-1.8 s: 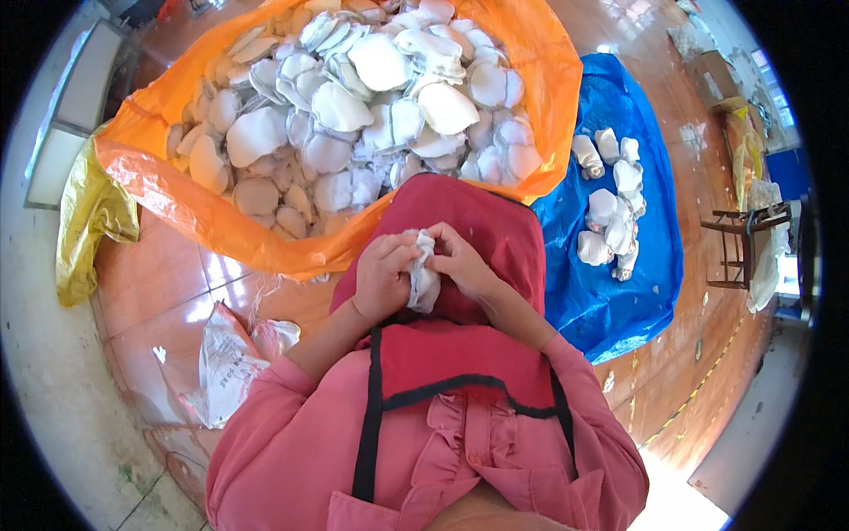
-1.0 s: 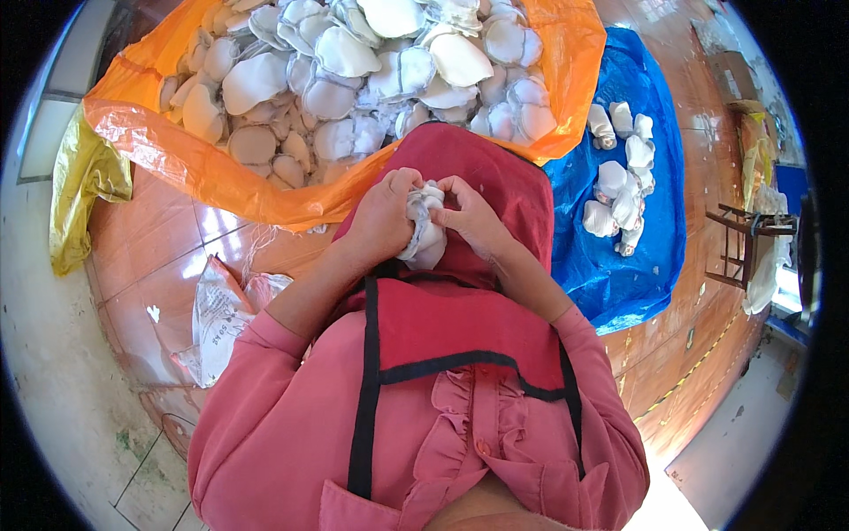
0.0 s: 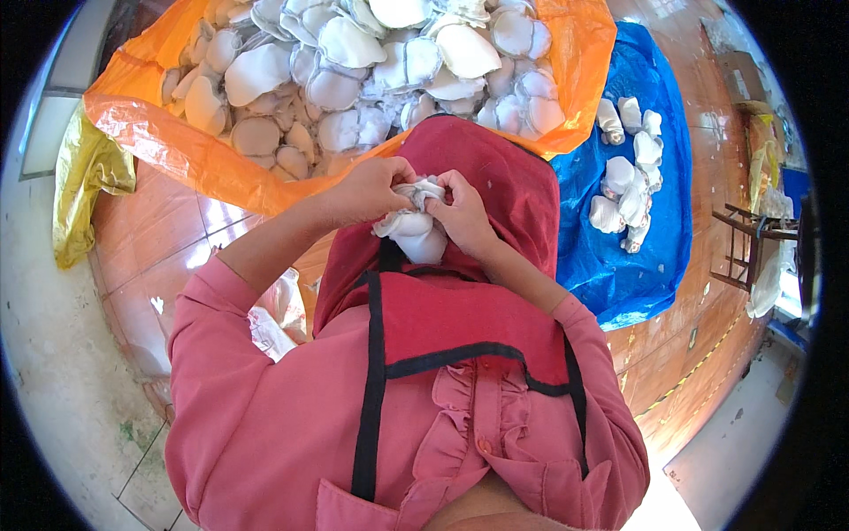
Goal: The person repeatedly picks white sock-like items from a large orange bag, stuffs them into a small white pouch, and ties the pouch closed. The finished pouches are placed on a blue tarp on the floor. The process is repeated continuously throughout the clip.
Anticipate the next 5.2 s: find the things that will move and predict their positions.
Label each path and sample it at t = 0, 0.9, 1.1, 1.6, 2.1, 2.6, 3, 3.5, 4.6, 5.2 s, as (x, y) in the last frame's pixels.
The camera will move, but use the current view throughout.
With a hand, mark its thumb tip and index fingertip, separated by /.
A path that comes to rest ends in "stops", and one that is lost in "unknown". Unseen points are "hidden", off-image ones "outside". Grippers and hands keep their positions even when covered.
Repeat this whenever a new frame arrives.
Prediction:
white and grey fabric pouch: (415, 224) (428, 227) (434, 230) (436, 222) (432, 222) (427, 219) (450, 247) (460, 254) (466, 256) (464, 248)
left hand: (408, 207)/(411, 188) (418, 243)/(435, 217) (428, 267)/(449, 240) (437, 264)/(460, 245) (445, 264)/(468, 248) (452, 274)/(473, 259) (449, 247)/(450, 203) (443, 231)/(462, 217) (460, 229)/(466, 227) (456, 234)/(462, 197)
right hand: (422, 203)/(434, 190) (440, 228)/(445, 220) (453, 237)/(452, 229) (459, 220)/(459, 225) (451, 220)/(456, 233) (440, 217)/(453, 218) (452, 230)/(459, 217) (467, 255)/(480, 238) (480, 258)/(476, 242) (469, 244)/(464, 224)

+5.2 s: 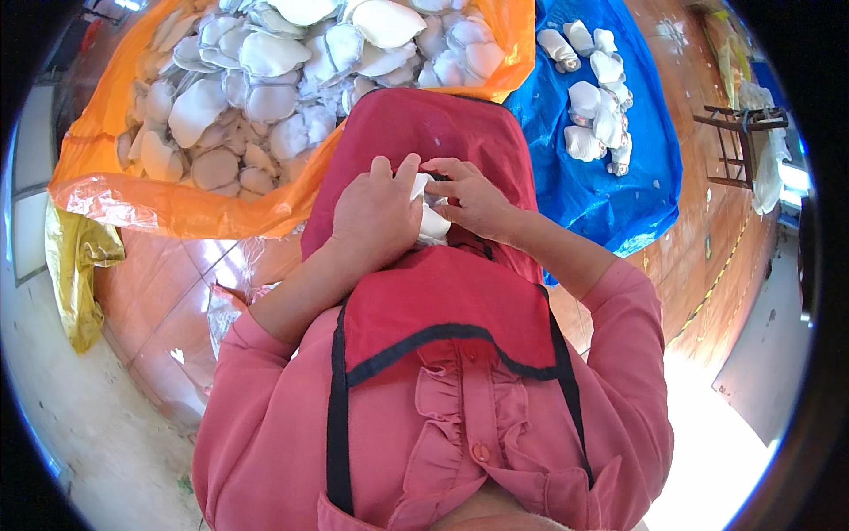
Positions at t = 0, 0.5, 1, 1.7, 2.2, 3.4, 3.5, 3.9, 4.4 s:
white and grey fabric pouch: (428, 212) (434, 206) (414, 209) (397, 166) (397, 183) (374, 201) (374, 202) (372, 205) (385, 206)
left hand: (414, 200)/(410, 162) (425, 187)/(431, 160) (403, 163)/(404, 142) (371, 151)/(372, 137) (388, 164)/(388, 165) (367, 155)/(351, 167) (367, 158)/(350, 170) (371, 168)/(359, 178) (366, 179)/(354, 187)
right hand: (435, 207)/(425, 189) (432, 199)/(423, 185) (417, 215)/(410, 201) (404, 173)/(409, 139) (397, 176)/(394, 158) (379, 189)/(380, 173) (378, 190)/(381, 174) (382, 195)/(382, 181) (385, 185)/(391, 179)

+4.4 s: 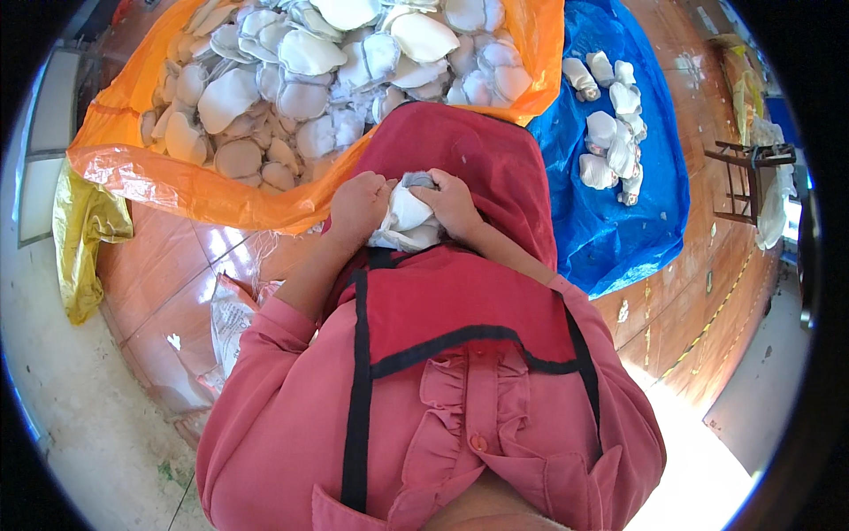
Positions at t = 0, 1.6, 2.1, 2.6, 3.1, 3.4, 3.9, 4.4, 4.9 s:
white and grey fabric pouch: (407, 214) (423, 217) (419, 220) (404, 177) (402, 181) (395, 208) (386, 205) (395, 208) (394, 217)
left hand: (392, 185)/(380, 192) (426, 225)/(414, 207) (424, 223)/(418, 209) (422, 203)/(417, 172) (397, 199)/(383, 175) (388, 206)/(378, 188) (379, 184)/(370, 171) (391, 188)/(376, 179) (375, 209)/(366, 198)
right hand: (410, 193)/(415, 188) (401, 194)/(410, 200) (392, 189)/(407, 195) (403, 158)/(416, 167) (425, 192)/(410, 168) (411, 205)/(405, 175) (389, 184)/(395, 170) (389, 186)/(402, 178) (419, 213)/(408, 198)

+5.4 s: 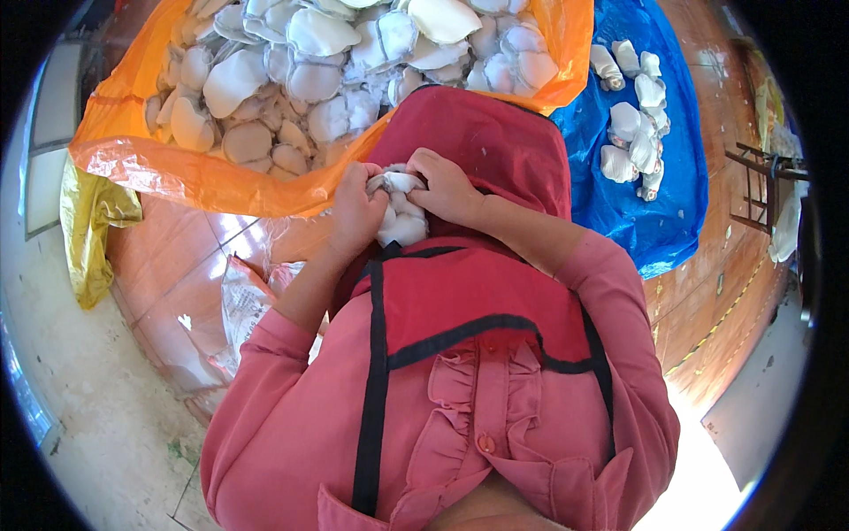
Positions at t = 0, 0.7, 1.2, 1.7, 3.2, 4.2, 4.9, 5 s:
white and grey fabric pouch: (399, 207) (400, 200) (401, 200) (409, 205) (415, 217) (414, 233) (422, 229) (420, 226)
left hand: (378, 189)/(376, 175) (389, 199)/(375, 187) (378, 171)/(367, 168) (395, 183)/(385, 174) (412, 216)/(417, 200) (424, 221)/(425, 190) (411, 241)/(404, 208) (408, 237)/(398, 206)
right hand: (410, 192)/(414, 177) (399, 180)/(408, 173) (405, 184)/(405, 176) (410, 173)/(402, 154) (411, 175)/(401, 177) (418, 177)/(423, 184) (427, 183)/(422, 186) (426, 196)/(418, 186)

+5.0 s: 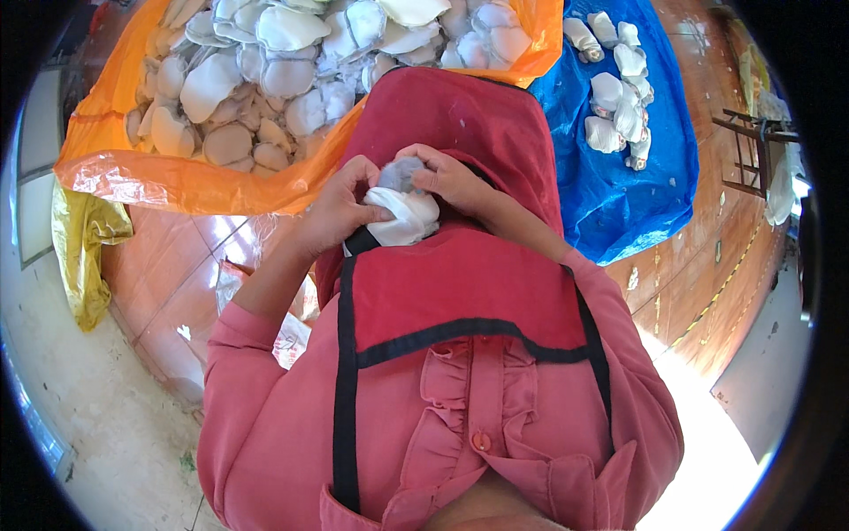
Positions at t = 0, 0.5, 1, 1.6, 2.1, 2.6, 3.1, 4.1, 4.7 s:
white and grey fabric pouch: (401, 206) (404, 204) (417, 202) (429, 204) (405, 188) (398, 200) (400, 180) (404, 201) (402, 194)
left hand: (389, 218)/(376, 188) (391, 212)/(381, 186) (406, 213)/(400, 187) (417, 209)/(420, 184) (390, 188)/(397, 159) (389, 197)/(379, 178) (381, 164)/(381, 148) (387, 192)/(385, 174) (391, 182)/(385, 166)
right hand: (404, 174)/(396, 166) (399, 184)/(393, 174) (408, 156)/(405, 161) (409, 146)/(408, 151) (437, 168)/(413, 134) (409, 200)/(404, 161) (406, 158)/(416, 130) (411, 185)/(399, 163) (400, 160)/(393, 158)

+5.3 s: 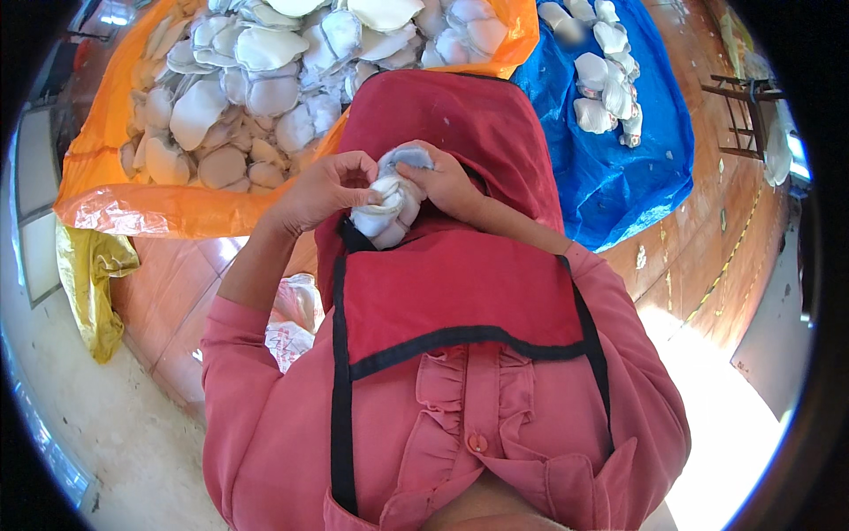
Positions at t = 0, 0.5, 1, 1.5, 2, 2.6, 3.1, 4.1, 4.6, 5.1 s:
white and grey fabric pouch: (391, 199) (406, 196) (400, 199) (391, 176) (392, 189) (416, 164) (409, 163) (376, 172) (390, 205) (391, 210)
left hand: (380, 198)/(372, 184) (393, 197)/(386, 185) (389, 195)/(380, 176) (376, 155)/(370, 152) (378, 159)/(384, 153) (414, 179)/(402, 154) (376, 165)/(375, 146) (352, 153)/(364, 133) (382, 184)/(383, 172) (396, 209)/(377, 189)
right hand: (396, 167)/(391, 159) (401, 162)/(393, 162) (396, 161)/(393, 159) (403, 141)/(392, 138) (403, 137)/(401, 126) (412, 124)/(423, 123) (403, 123)/(409, 123) (407, 169)/(393, 128) (409, 188)/(395, 161) (400, 198)/(412, 181)

